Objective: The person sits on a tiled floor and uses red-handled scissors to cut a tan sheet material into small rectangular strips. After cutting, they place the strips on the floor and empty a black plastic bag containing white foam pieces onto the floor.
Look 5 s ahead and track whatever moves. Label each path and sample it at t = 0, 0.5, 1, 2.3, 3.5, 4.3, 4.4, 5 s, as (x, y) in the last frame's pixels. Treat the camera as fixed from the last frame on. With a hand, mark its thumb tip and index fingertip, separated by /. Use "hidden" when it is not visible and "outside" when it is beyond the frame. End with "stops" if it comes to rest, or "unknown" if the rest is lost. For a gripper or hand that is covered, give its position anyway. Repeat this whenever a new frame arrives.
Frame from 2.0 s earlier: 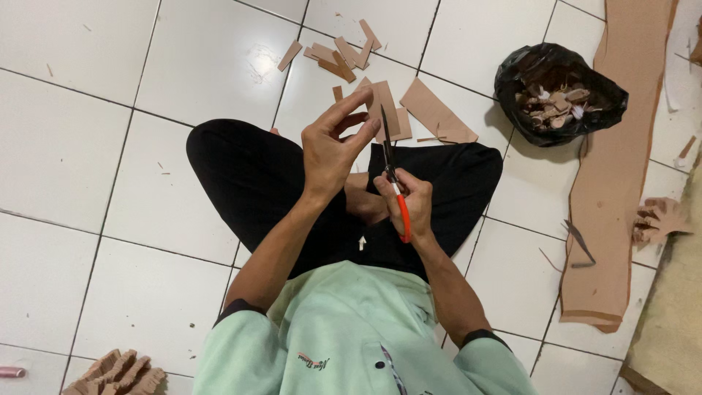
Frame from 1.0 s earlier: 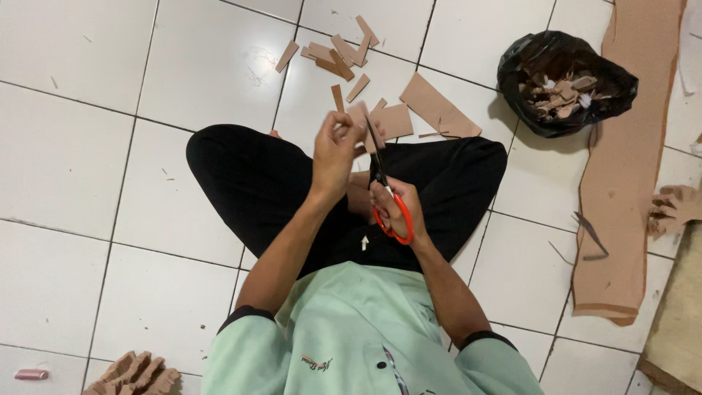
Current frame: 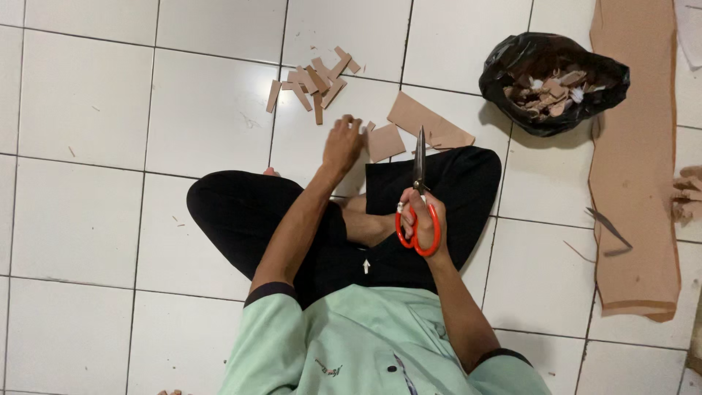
red-handled scissors: (420, 193) (410, 195) (387, 199) (396, 202) (377, 209) (382, 209) (384, 209) (396, 205)
square tan sheet piece: (385, 143) (380, 140) (315, 180) (326, 160) (317, 164) (324, 165) (326, 164) (351, 173)
left hand: (367, 129)/(363, 114) (378, 139)/(375, 129) (314, 159)/(306, 144) (312, 151)/(297, 136) (330, 171)/(315, 152) (341, 172)/(325, 152) (341, 172)/(328, 152) (367, 183)/(354, 162)
right hand: (415, 190)/(402, 203) (402, 193)/(394, 202) (372, 205)/(371, 203) (376, 209)/(380, 200) (362, 216)/(360, 207) (366, 213)/(367, 210) (368, 212)/(368, 212) (383, 209)/(381, 218)

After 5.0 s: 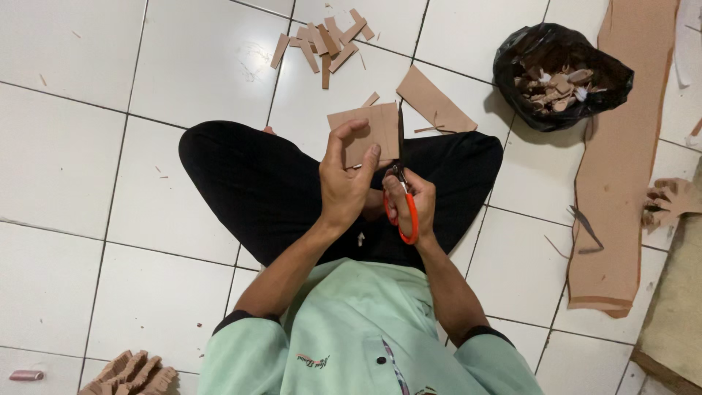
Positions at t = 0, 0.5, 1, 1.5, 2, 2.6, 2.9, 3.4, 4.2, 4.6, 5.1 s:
red-handled scissors: (401, 176) (393, 175) (388, 172) (393, 172) (403, 166) (388, 167) (383, 166) (385, 167) (389, 166) (395, 158) (382, 166)
square tan sheet piece: (365, 134) (338, 94) (352, 103) (356, 106) (373, 119) (336, 82) (351, 97) (357, 100) (360, 100) (367, 112) (349, 93)
left hand: (378, 148)/(367, 125) (354, 110)/(337, 79) (368, 121)/(354, 89) (371, 124)/(358, 89) (387, 137)/(378, 102) (345, 100)/(334, 72) (360, 114)/(349, 82) (365, 119)/(355, 85) (369, 120)/(359, 85) (380, 133)/(375, 99) (350, 107)/(337, 76)
right hand: (389, 178)/(383, 188) (380, 178)/(377, 176) (373, 178)/(372, 172) (377, 175)/(380, 184) (388, 167)/(382, 169) (375, 169)/(371, 170) (367, 171)/(368, 166) (370, 171)/(370, 171) (373, 170)/(376, 177) (381, 158)/(382, 176) (368, 171)/(368, 166)

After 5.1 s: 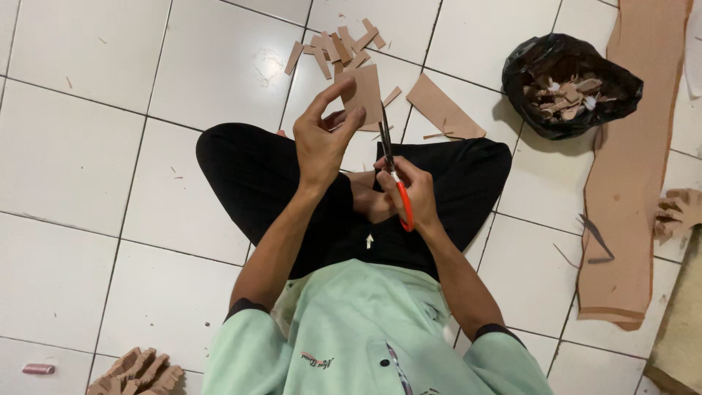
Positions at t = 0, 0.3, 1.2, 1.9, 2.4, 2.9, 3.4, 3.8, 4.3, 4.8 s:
red-handled scissors: (392, 169) (393, 171) (400, 169) (395, 169) (391, 171) (395, 172) (404, 169) (395, 179) (414, 184) (421, 177)
square tan sheet piece: (362, 98) (369, 103) (382, 113) (362, 90) (373, 100) (377, 102) (391, 121) (377, 128) (321, 60) hidden
narrow brown strip: hidden hidden hidden hidden hidden hidden hidden hidden (350, 124) (359, 70)
left hand: (363, 111)/(351, 81) (370, 118)/(359, 88) (384, 129)/(376, 95) (357, 104)/(347, 77) (368, 115)/(358, 84) (374, 118)/(364, 87) (390, 138)/(386, 104) (382, 122)/(379, 120) (339, 79)/(322, 60) (356, 86)/(348, 68)
right hand: (378, 173)/(378, 169) (377, 176)/(378, 171) (384, 171)/(385, 178) (382, 171)/(380, 175) (375, 174)/(376, 171) (379, 173)/(384, 182) (388, 173)/(387, 177) (380, 180)/(382, 196) (409, 185)/(400, 199) (415, 175)/(406, 191)

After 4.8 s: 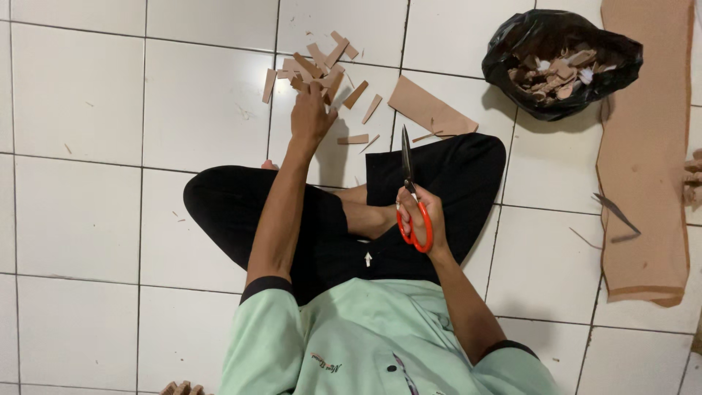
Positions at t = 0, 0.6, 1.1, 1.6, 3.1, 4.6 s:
red-handled scissors: (409, 189) (423, 182) (431, 176) (432, 167) (407, 194) (391, 195)
long rectangular tan sheet piece: (431, 109) (431, 109) (431, 109) (431, 109) (412, 100) (390, 122)
tapered brown strip: (355, 94) (336, 82) hidden hidden hidden hidden
left hand: (335, 102)/(324, 86) (351, 109)/(344, 97) (336, 85)/(340, 66) (346, 71)/(350, 43) (359, 115)/(353, 93) (357, 150)/(344, 120)
right hand: (402, 189)/(397, 204) (415, 182)/(407, 197) (424, 175)/(417, 192) (425, 168)/(416, 181) (405, 197)/(390, 201) (378, 207)/(378, 193)

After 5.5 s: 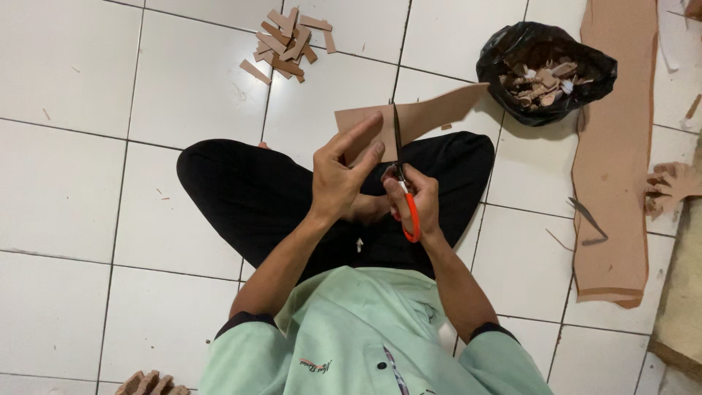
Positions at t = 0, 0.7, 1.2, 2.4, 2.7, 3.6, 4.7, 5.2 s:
red-handled scissors: (400, 176) (392, 180) (396, 180) (392, 177) (390, 181) (381, 177) (388, 170) (377, 175)
long rectangular tan sheet piece: (393, 123) (348, 120) (351, 121) (325, 102) (333, 104) (347, 113) (357, 129) (339, 107)
left hand: (380, 148)/(375, 117) (366, 133)/(358, 102) (369, 134)/(361, 103) (330, 110)/(326, 102) (339, 113)/(313, 87) (353, 127)/(342, 98) (365, 144)/(358, 111) (344, 122)/(331, 91)
right hand: (387, 181)/(384, 185) (378, 186)/(377, 178) (382, 186)/(384, 190) (382, 179)/(381, 190) (380, 185)/(371, 179) (367, 186)/(362, 167) (375, 173)/(370, 179) (361, 181)/(360, 170)

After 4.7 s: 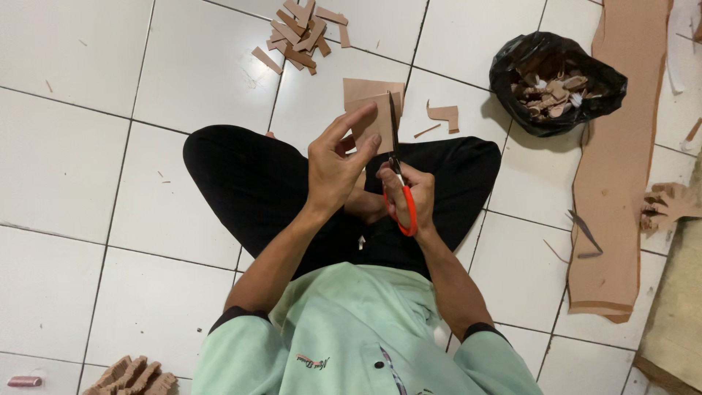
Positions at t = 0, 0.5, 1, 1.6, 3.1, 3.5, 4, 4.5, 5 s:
red-handled scissors: (397, 168) (385, 172) (389, 174) (398, 168) (388, 173) (395, 167) (393, 165) (415, 165) (403, 171)
long rectangular tan sheet piece: (372, 124) (355, 101) (365, 106) (382, 125) (373, 106) (384, 120) (360, 123) (326, 87) (326, 87)
left hand: (378, 140)/(373, 107) (358, 116)/(347, 84) (366, 124)/(356, 91) (381, 145)/(377, 110) (368, 122)/(358, 88) (381, 137)/(375, 102) (367, 124)/(358, 100) (338, 117)/(333, 107) (333, 143)/(327, 142)
right hand: (384, 170)/(378, 176) (370, 177)/(368, 167) (374, 177)/(371, 175) (383, 172)/(377, 175) (372, 176)/(372, 184) (379, 170)/(375, 177) (383, 169)/(378, 180) (405, 164)/(394, 170) (390, 172)/(382, 179)

